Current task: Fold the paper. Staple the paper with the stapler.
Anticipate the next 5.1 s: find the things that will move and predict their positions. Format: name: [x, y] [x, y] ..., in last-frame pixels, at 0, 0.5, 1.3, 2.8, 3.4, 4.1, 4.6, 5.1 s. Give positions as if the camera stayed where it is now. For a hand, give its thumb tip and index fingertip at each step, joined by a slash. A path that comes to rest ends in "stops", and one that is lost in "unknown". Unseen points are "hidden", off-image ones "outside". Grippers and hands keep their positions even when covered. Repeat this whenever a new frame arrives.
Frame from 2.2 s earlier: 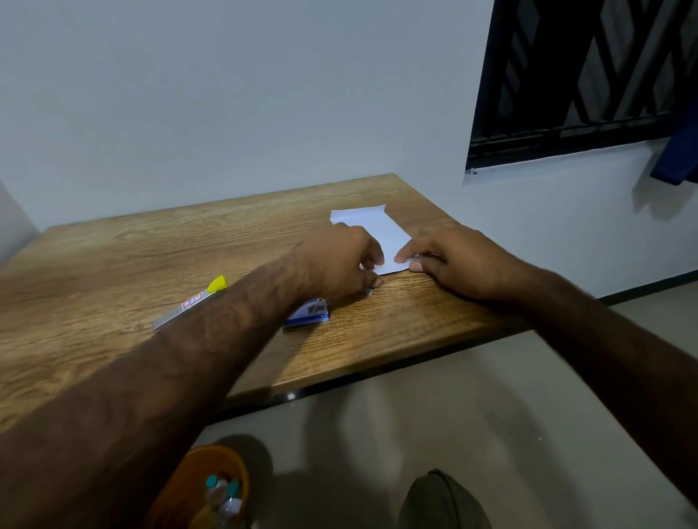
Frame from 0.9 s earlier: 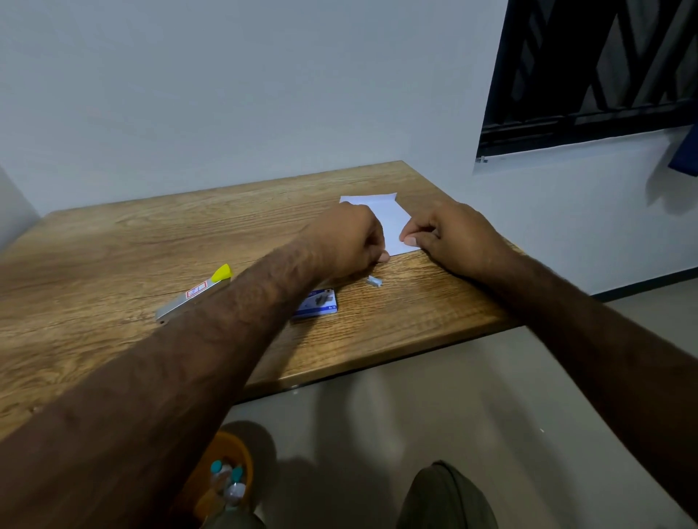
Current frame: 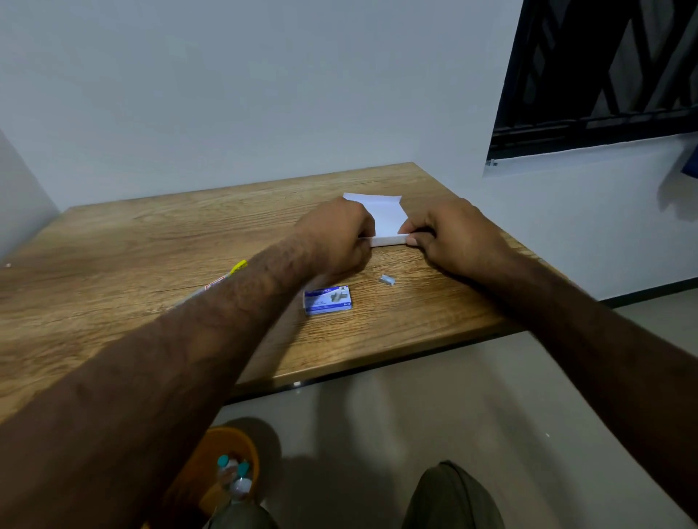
white folded paper: [383, 218] [378, 218] [339, 221] [343, 239] [343, 239] [346, 221] [371, 221] [351, 202]
metal stapler with yellow tips: [213, 284] [213, 284] [213, 284] [282, 211] [382, 222] [409, 242] [388, 236] [386, 235]
left hand: [365, 243]/[365, 247] [360, 239]/[363, 244] [333, 244]/[325, 251] [315, 206]/[297, 215] [365, 212]/[360, 220] [341, 244]/[335, 248] [364, 239]/[353, 239] [360, 231]/[350, 237]
right hand: [408, 235]/[397, 234] [402, 236]/[389, 237] [357, 225]/[338, 227] [333, 227]/[328, 206] [375, 222]/[374, 209] [389, 199]/[388, 234] [373, 195]/[370, 249] [370, 189]/[380, 234]

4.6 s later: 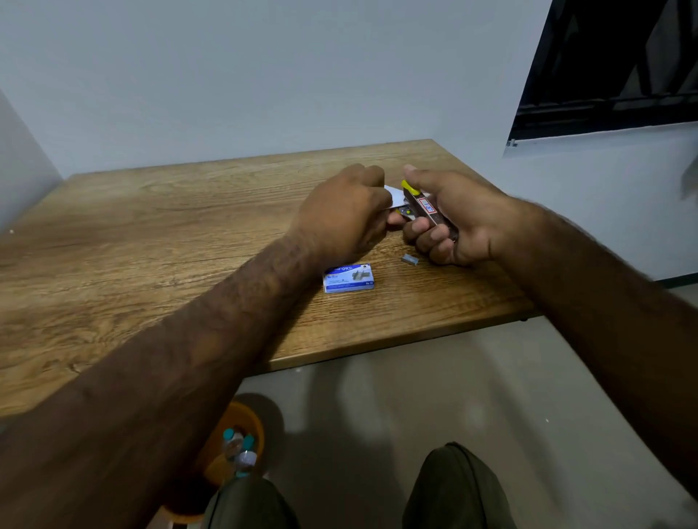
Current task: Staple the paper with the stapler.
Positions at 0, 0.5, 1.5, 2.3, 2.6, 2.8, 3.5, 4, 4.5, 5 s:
white folded paper: [395, 196] [375, 175] [381, 137] [421, 181] [416, 186] [411, 185] [373, 175] [353, 205] stops
metal stapler with yellow tips: [426, 208] [426, 206] [434, 212] [444, 203] [470, 217] [463, 183] [385, 221] [309, 246] [246, 273] [289, 266]
left hand: [386, 215]/[374, 215] [384, 206]/[372, 213] [406, 195]/[403, 192] [399, 191]/[401, 187] [389, 194]/[392, 189] [397, 201]/[398, 193] [374, 219]/[371, 223] [311, 202]/[317, 195] [260, 214]/[270, 208] [320, 204]/[328, 201]
right hand: [398, 168]/[393, 225] [396, 161]/[405, 210] [410, 162]/[414, 193] [423, 158]/[413, 203] [431, 169]/[436, 205] [419, 186]/[440, 198] [387, 242]/[367, 219] [319, 263]/[304, 236] [256, 287]/[239, 259] [344, 206]/[337, 199]

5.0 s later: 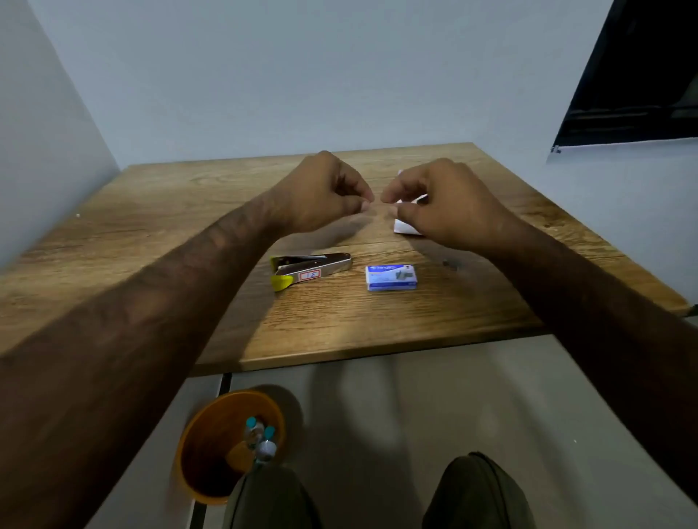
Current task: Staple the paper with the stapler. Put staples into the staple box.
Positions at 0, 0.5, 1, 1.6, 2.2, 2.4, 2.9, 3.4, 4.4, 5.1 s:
white folded paper: [410, 214] [486, 186] [468, 163] [449, 156] [449, 162] stops
left hand: [364, 204]/[371, 202] [454, 221]/[460, 218] [460, 202]/[457, 191] [466, 195]/[450, 176] [457, 196]/[439, 205] [440, 217]/[431, 221] [390, 296]/[386, 254] [384, 293]/[381, 264] [365, 289]/[368, 268] [362, 288]/[365, 267]
right hand: [388, 207]/[380, 200] [470, 222]/[453, 213] [473, 198]/[458, 187] [448, 182]/[452, 171] [474, 186]/[462, 171] [464, 203]/[455, 203] [436, 268]/[441, 255] [436, 253]/[433, 250] [397, 287]/[394, 266] [434, 248]/[420, 233]

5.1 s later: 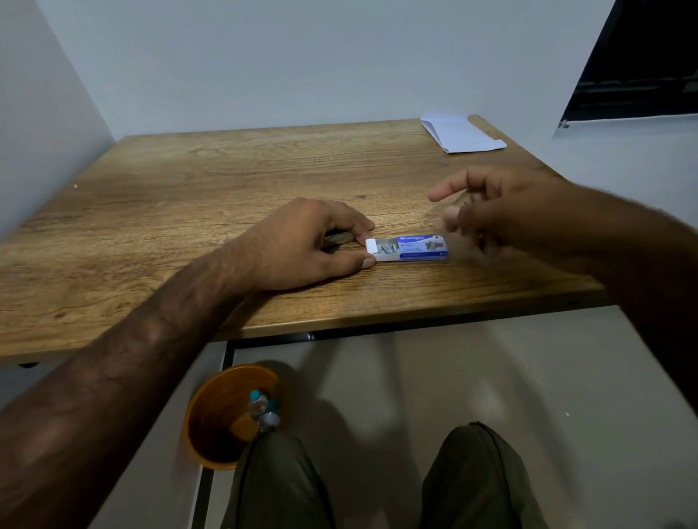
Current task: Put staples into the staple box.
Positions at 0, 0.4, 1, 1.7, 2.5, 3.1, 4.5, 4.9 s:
blue staple box: [412, 248] [411, 249] [411, 249] [406, 254] [409, 248] [409, 248] [395, 248] [362, 218]
small strip of staples: hidden hidden [401, 207] [382, 246] hidden hidden hidden hidden
left hand: [370, 257]/[373, 237] [370, 254]/[374, 235] [373, 253]/[377, 233] [372, 254]/[376, 239] [373, 254]/[377, 234] [370, 256]/[378, 238] [384, 260]/[381, 222] [302, 259]/[289, 211]
right hand: [443, 217]/[430, 201] [399, 218]/[396, 209] [410, 212]/[391, 209] [379, 261]/[364, 227] [409, 246]/[396, 210] [423, 258]/[414, 235] [399, 260]/[386, 237] [372, 230]/[357, 208]

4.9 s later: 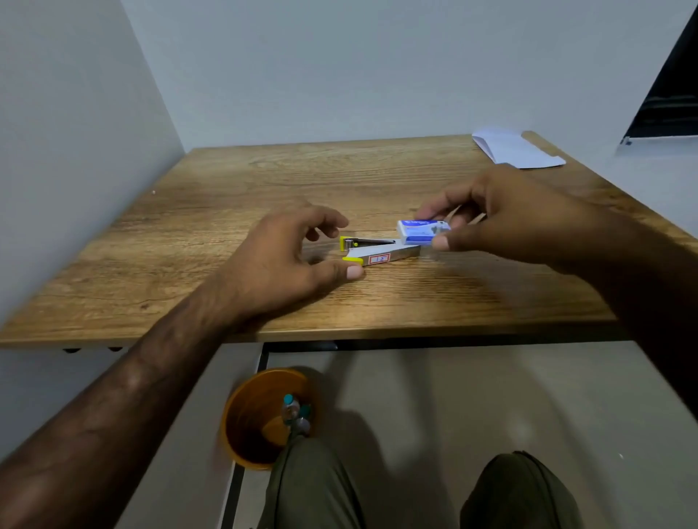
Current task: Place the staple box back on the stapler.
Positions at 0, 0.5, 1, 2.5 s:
metal stapler with yellow tips: [378, 251] [372, 256] [374, 248] [348, 146]
blue staple box: [423, 231] [378, 239] [379, 234] [348, 137]
left hand: [363, 268]/[350, 222] [361, 263]/[357, 217] [362, 253]/[370, 220] [336, 152]/[337, 118]
right hand: [431, 243]/[419, 221] [386, 251]/[369, 228] [400, 252]/[390, 232] [364, 156]/[360, 123]

